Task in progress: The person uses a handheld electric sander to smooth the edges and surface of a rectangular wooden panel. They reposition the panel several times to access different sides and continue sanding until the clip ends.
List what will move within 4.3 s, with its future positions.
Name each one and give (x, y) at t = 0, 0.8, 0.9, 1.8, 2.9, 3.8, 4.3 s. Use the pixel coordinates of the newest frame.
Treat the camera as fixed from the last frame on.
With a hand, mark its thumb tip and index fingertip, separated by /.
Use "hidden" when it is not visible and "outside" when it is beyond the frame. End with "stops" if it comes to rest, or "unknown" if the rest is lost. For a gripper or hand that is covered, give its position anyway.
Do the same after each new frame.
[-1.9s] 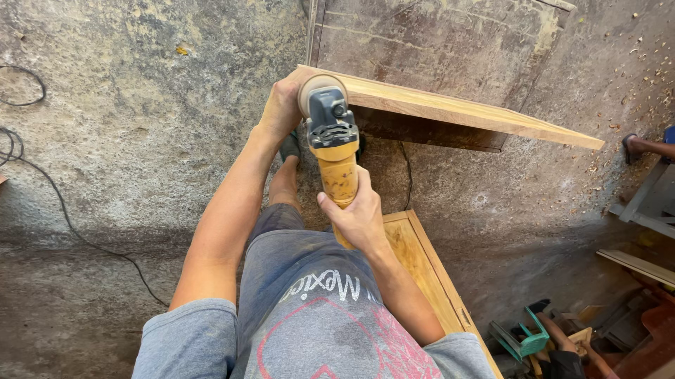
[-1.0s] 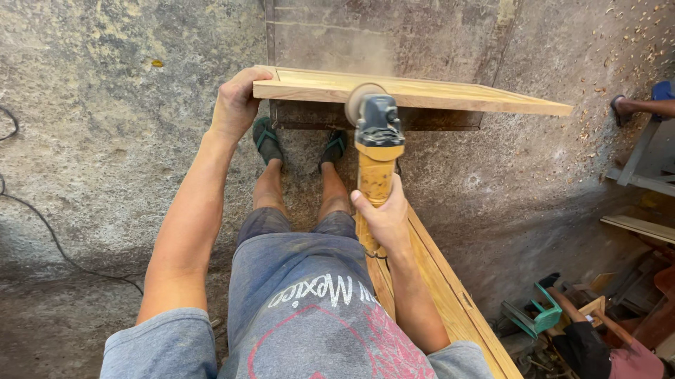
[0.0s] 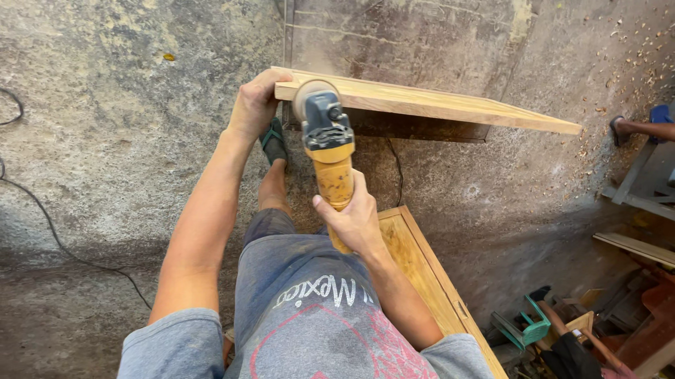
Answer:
yellow and black electric sander: (330, 158) (368, 170) (391, 176) (418, 171) (444, 181) (440, 168) (422, 161)
rectangular wooden panel: (427, 103) (428, 107) (427, 107) (427, 103) (428, 100) (416, 98) (410, 96)
left hand: (282, 88)/(291, 76) (280, 88)/(286, 78) (280, 88)/(286, 78) (277, 80)/(283, 70) (288, 94)/(284, 68) (313, 88)/(317, 87) (307, 87)/(312, 89)
right hand: (317, 200)/(340, 172) (353, 206)/(375, 179) (374, 208)/(393, 188) (390, 199)/(407, 185) (413, 212)/(429, 195) (417, 193)/(432, 182) (408, 193)/(427, 173)

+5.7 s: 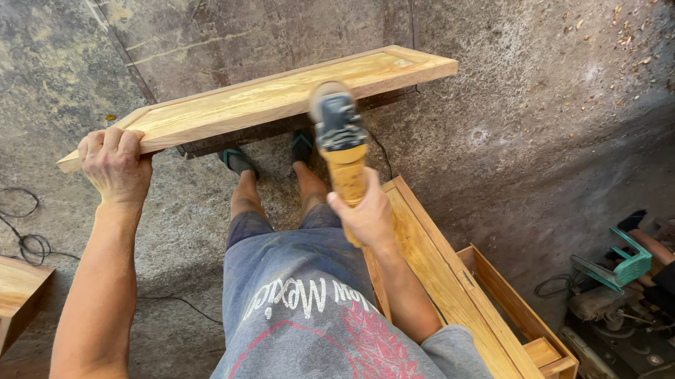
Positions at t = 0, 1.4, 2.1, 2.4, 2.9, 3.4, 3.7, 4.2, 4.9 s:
yellow and black electric sander: (344, 158) (323, 162) (361, 156) (325, 163) (336, 161) (371, 153) (407, 147) (412, 140) (374, 148)
rectangular wooden panel: (269, 99) (220, 112) (214, 113) (219, 109) (225, 107) (226, 104) (227, 102) (227, 99) (229, 104)
left hand: (148, 149)/(137, 145) (222, 118)/(220, 117) (218, 119)/(217, 122) (210, 117)/(215, 117) (206, 120)/(215, 117) (201, 123)/(211, 118) (200, 126)/(210, 117) (197, 122)/(206, 118) (197, 128)/(206, 122)
right hand: (331, 196)/(354, 171) (313, 201)/(333, 169) (342, 190)/(362, 169) (317, 200)/(340, 171) (330, 198)/(353, 170) (358, 189)/(380, 165) (384, 179)/(404, 162) (388, 176)/(407, 161) (365, 184)/(388, 159)

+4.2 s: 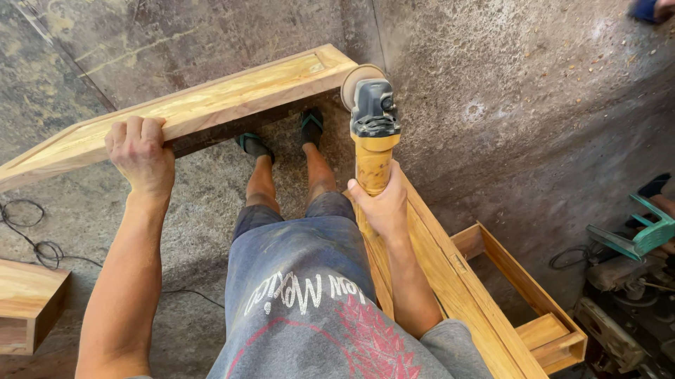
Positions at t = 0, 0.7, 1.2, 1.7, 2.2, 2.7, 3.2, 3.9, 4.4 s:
yellow and black electric sander: (374, 145) (335, 156) (338, 154) (386, 174) (226, 205) (107, 219) (94, 221) (233, 194) (299, 190)
rectangular wooden panel: (181, 111) (185, 116) (181, 117) (175, 123) (186, 137) (150, 138) (126, 142) (187, 120) (180, 120)
left hand: (153, 137)/(160, 134) (154, 144)/(161, 137) (151, 144)/(155, 139) (165, 128)/(168, 130) (55, 180)/(25, 167) (71, 161)/(53, 151) (66, 164)/(46, 154) (58, 160)/(45, 153) (94, 186)/(19, 155)
right hand: (349, 185)/(372, 166) (326, 195)/(351, 165) (329, 192)/(353, 163) (357, 214)/(373, 191) (222, 251)/(237, 222) (112, 265)/(126, 230) (101, 265)/(117, 225) (220, 233)/(240, 209) (275, 232)/(297, 207)

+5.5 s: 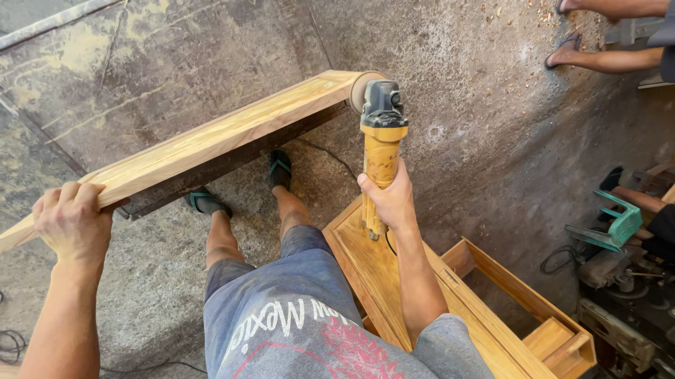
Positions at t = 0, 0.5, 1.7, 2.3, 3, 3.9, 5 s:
yellow and black electric sander: (383, 142) (383, 133) (84, 222) (39, 241) (285, 144) (237, 147) (430, 162)
rectangular wooden panel: (200, 140) (181, 149) (112, 134) (99, 131) (157, 114) (150, 110) (188, 87)
left hand: (108, 204)/(97, 202) (100, 207)/(78, 207) (21, 183)/outside outside outside (91, 133)/(98, 112) (216, 101)/(179, 64)
right hand: (360, 179)/(378, 160) (364, 172)/(378, 149) (95, 269)/(98, 230) (61, 278)/(56, 231) (264, 186)/(283, 161) (246, 187)/(258, 146) (409, 187)/(413, 172)

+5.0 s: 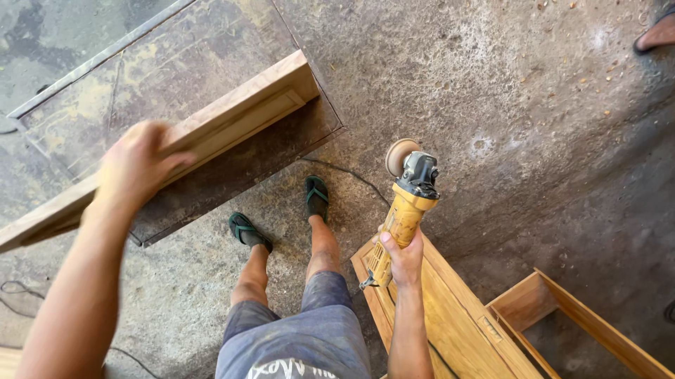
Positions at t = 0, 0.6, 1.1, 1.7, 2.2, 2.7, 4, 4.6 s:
yellow and black electric sander: (409, 206) (445, 203) (239, 355) outside (113, 352) (106, 348) (95, 350) (183, 321)
rectangular wooden panel: (169, 151) (102, 44) (65, 166) (59, 175) (64, 192) (78, 194) (77, 192) (85, 188)
left hand: (192, 160)/(163, 133) (34, 104)/outside outside (18, 197)/outside (30, 209)/outside (45, 212)/outside (35, 222)/outside (21, 222)/outside
right hand: (384, 233)/(395, 217) (410, 239)/(420, 219) outside/(230, 353) outside outside/(130, 360) outside/(125, 345) outside/(120, 346) (167, 375)/(196, 331)

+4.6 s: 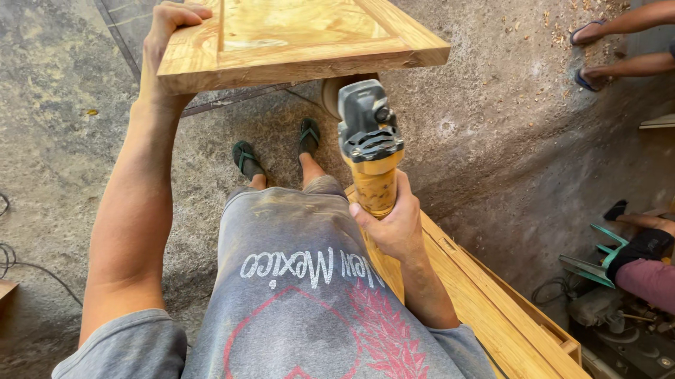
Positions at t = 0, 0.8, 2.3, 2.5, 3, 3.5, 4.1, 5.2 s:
yellow and black electric sander: (373, 160) (308, 158) (491, 131) (508, 135) (432, 135) (401, 129) (412, 132) (478, 133)
rectangular wooden panel: (301, 29) (287, 4) outside outside outside outside outside outside
left hand: (224, 49)/(192, 27) (215, 24)/(185, 1) outside outside outside (276, 11)/(273, 17) (279, 8)/(274, 8) (288, 18)/(269, 4)
right hand: (353, 205)/(376, 174) (303, 208)/(323, 163) (443, 176)/(459, 148) (454, 181)/(470, 151) (394, 188)/(418, 156) (373, 181)/(401, 147) (381, 178)/(408, 149) (433, 170)/(456, 148)

